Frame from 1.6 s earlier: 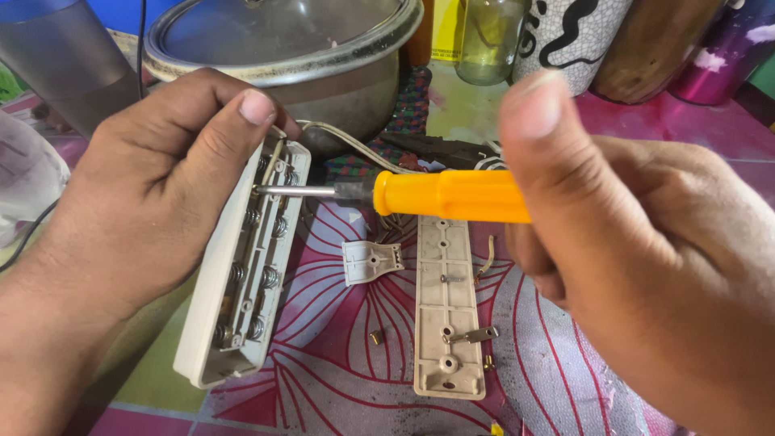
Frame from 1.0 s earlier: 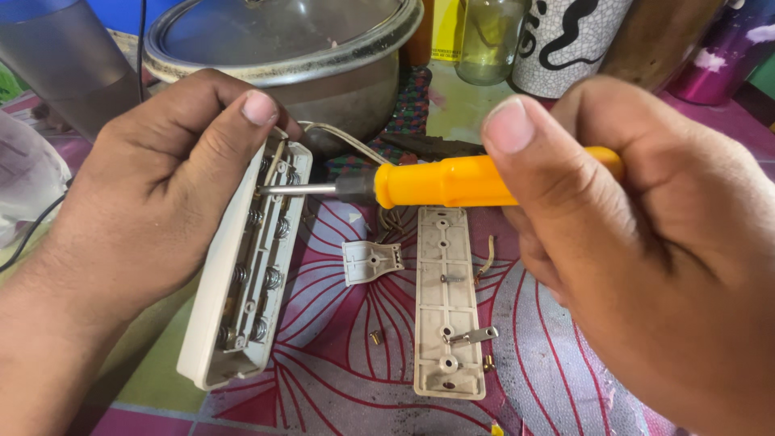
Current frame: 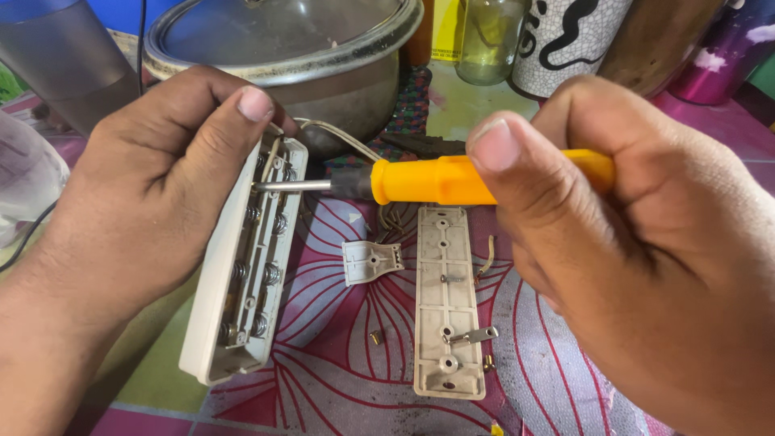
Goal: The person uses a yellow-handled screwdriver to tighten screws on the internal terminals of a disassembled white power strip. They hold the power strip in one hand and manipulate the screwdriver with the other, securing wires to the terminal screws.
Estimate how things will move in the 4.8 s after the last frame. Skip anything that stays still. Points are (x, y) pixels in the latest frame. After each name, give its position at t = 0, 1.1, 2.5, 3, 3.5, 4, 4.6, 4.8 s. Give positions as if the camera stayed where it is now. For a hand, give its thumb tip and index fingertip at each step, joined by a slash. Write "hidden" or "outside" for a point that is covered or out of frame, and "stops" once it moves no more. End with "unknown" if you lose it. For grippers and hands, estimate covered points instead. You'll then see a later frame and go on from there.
yellow-handled screwdriver: (436, 180) (437, 183) (442, 196) (438, 199) (443, 196) (430, 206) stops
right hand: (499, 140)/(528, 205) (503, 142)/(531, 226) (515, 154)/(545, 238) (504, 158)/(521, 233) (511, 153)/(538, 232) (458, 192)/(510, 249) (463, 194)/(496, 248) (469, 187)/(515, 252)

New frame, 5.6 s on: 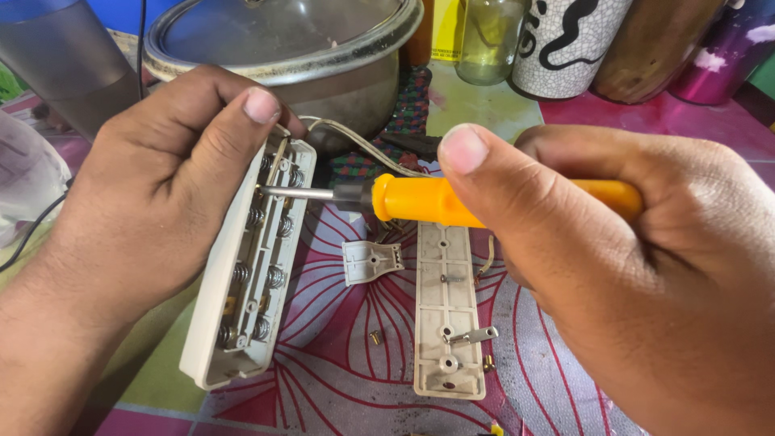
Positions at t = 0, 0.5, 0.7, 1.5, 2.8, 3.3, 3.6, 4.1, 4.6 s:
white power strip body: (249, 262) (249, 264) (251, 257) (255, 259) (263, 268) (249, 274) (248, 277) (249, 283) (233, 282)
yellow-handled screwdriver: (438, 200) (429, 209) (435, 206) (446, 200) (498, 132) (439, 139) (439, 145) (477, 148) (446, 127)
beige power cord: (361, 143) (361, 145) (359, 142) (362, 141) (362, 128) (368, 124) (374, 128) (383, 134) (360, 136)
left hand: (260, 111)/(284, 133) (265, 114)/(286, 136) (263, 107)/(283, 128) (270, 110)/(283, 124) (251, 103)/(287, 108) (264, 119)/(316, 131) (275, 124)/(332, 146) (282, 128)/(338, 156) (268, 125)/(325, 163)
right hand: (485, 175)/(518, 242) (468, 182)/(519, 251) (480, 182)/(506, 246) (498, 164)/(522, 227) (579, 85)/(533, 122) (498, 182)/(484, 170) (465, 210)/(430, 147) (428, 199)/(438, 207) (375, 149)/(387, 179)

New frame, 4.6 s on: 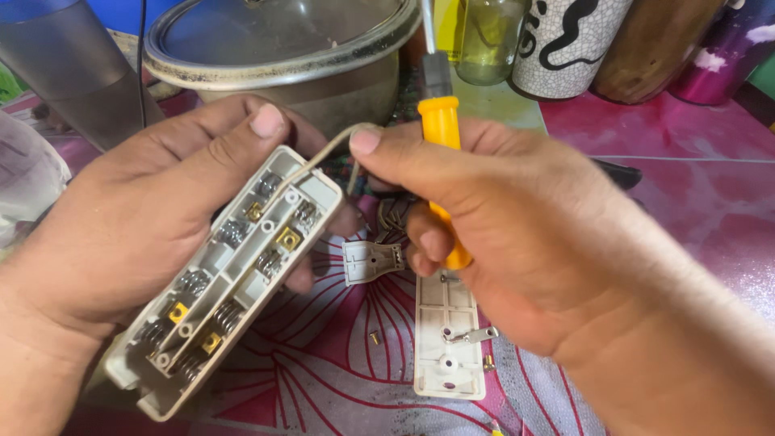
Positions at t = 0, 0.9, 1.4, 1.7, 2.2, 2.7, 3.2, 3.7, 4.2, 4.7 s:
white power strip body: (228, 279) (231, 277) (236, 273) (238, 282) (240, 284) (235, 294) (249, 309) (253, 309) (239, 315) (236, 297)
yellow-handled screwdriver: (440, 121) (438, 123) (438, 128) (424, 133) (424, 134) (421, 138) (432, 134) (429, 144) (415, 154) (419, 140)
beige power cord: (354, 131) (356, 133) (367, 127) (366, 133) (362, 131) (355, 129) (356, 128) (359, 144) (362, 156) (356, 129)
left hand: (261, 120)/(319, 159) (266, 118)/(327, 184) (273, 125)/(324, 192) (288, 140)/(323, 202) (288, 134)/(325, 203) (278, 120)/(336, 216) (302, 155)/(350, 199) (318, 196)/(344, 208) (317, 211)/(330, 183) (303, 205)/(328, 171)
right hand: (368, 144)/(381, 174) (382, 137)/(383, 199) (383, 154)/(372, 197) (372, 167)/(352, 187) (360, 162)/(347, 188) (348, 161)/(329, 175) (358, 157)/(340, 171) (362, 173)/(343, 190) (359, 176)/(366, 222) (362, 164)/(359, 198)

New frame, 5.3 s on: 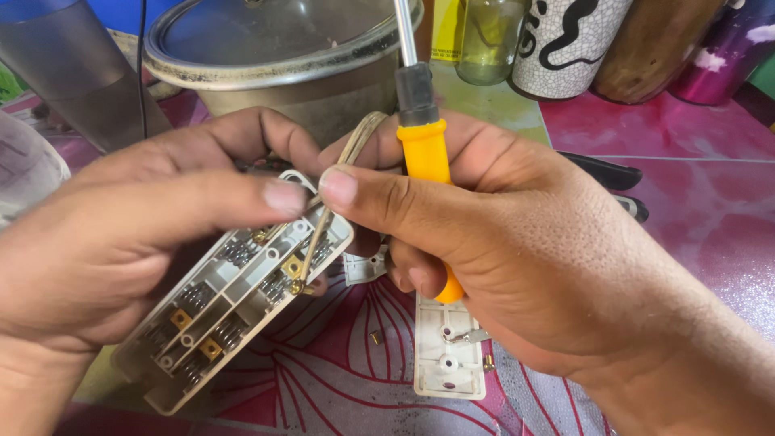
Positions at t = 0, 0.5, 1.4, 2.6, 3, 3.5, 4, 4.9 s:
white power strip body: (234, 293) (235, 293) (236, 290) (244, 280) (251, 278) (244, 277) (253, 282) (254, 280)
yellow-handled screwdriver: (423, 138) (420, 145) (431, 151) (434, 145) (438, 142) (409, 152) (406, 143) (336, 171)
beige power cord: (366, 125) (367, 129) (368, 133) (373, 124) (377, 127) (322, 183) (322, 186) (620, 246)
left hand: (282, 194)/(319, 182) (275, 199)/(320, 190) (277, 194)/(305, 171) (274, 193)/(308, 103) (281, 189)/(307, 101) (278, 198)/(303, 104) (278, 204)/(315, 112) (277, 197)/(300, 88)
right hand: (352, 184)/(348, 209) (340, 186)/(342, 206) (340, 176)/(351, 192) (337, 163)/(366, 191) (341, 158)/(362, 206) (342, 182)/(350, 192) (344, 173)/(368, 199) (335, 185)/(365, 166)

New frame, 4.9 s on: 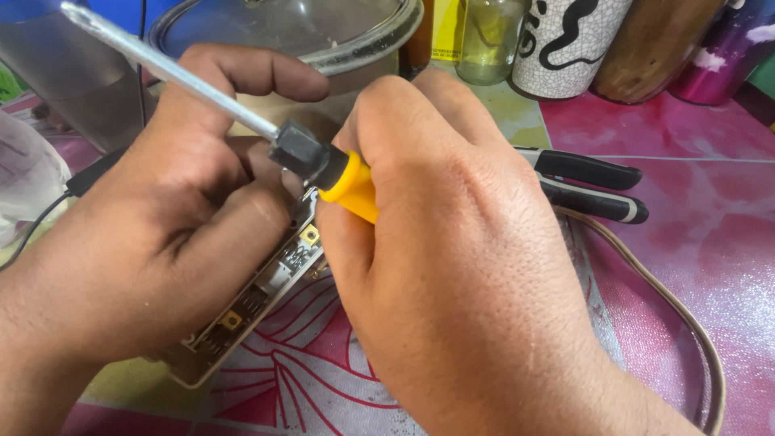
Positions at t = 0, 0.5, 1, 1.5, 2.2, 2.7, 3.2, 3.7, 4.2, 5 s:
white power strip body: (254, 281) (257, 289) (248, 260) (249, 275) (252, 278) (237, 269) (224, 276) (224, 278) (236, 288) (221, 299)
yellow-handled screwdriver: (337, 173) (339, 173) (429, 146) (425, 149) (424, 148) (442, 155) (425, 186) (436, 164) (451, 159) (457, 165)
beige power cord: (618, 248) (619, 249) (325, 166) (323, 173) (326, 173) (356, 159) (328, 173) (325, 188) (336, 191) (334, 194)
left hand: (278, 199)/(301, 91) (295, 204)/(303, 84) (265, 194)/(284, 74) (253, 183)/(301, 88) (265, 201)/(305, 84) (255, 176)/(290, 94) (248, 174)/(297, 102) (252, 195)/(305, 114) (280, 207)/(320, 193) (288, 226)/(324, 176)
right hand: (335, 187)/(365, 168) (336, 190)/(360, 141) (358, 168)/(366, 182) (358, 167)/(364, 177) (356, 167)/(359, 169) (380, 188)/(385, 172) (360, 245)/(365, 223) (353, 223)/(359, 210) (358, 205)/(370, 191) (355, 210)/(366, 201)

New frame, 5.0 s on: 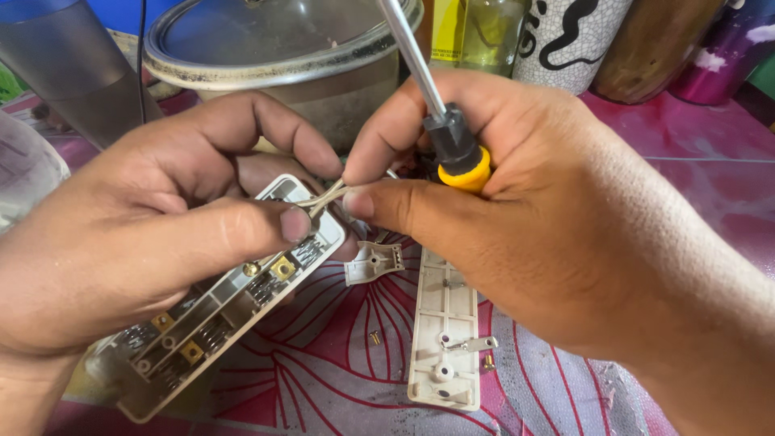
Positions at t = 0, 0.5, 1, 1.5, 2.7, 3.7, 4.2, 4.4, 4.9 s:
white power strip body: (222, 297) (222, 293) (230, 297) (228, 280) (261, 288) (256, 282) (239, 289) (221, 302) (187, 312)
yellow-handled screwdriver: (460, 160) (451, 162) (467, 156) (371, 231) (386, 208) (369, 204) (377, 203) (355, 227) (350, 252)
beige power cord: (335, 190) (331, 182) (340, 171) (327, 108) (343, 112) (338, 104) (341, 106) (343, 115) hidden
left hand: (289, 222)/(325, 172) (292, 215)/(323, 172) (300, 207)/(331, 167) (260, 203)/(299, 170) (252, 231)/(316, 188) (268, 220)/(294, 136) (260, 227)/(281, 156) (249, 203)/(287, 160) (260, 195)/(293, 180)
right hand: (357, 206)/(367, 197) (361, 193)/(370, 193) (367, 182)/(375, 176) (310, 262)/(349, 257) (322, 240)/(340, 241) (319, 224)/(344, 211) (324, 213)/(334, 204) (345, 251)/(335, 211) (347, 285)/(299, 199)

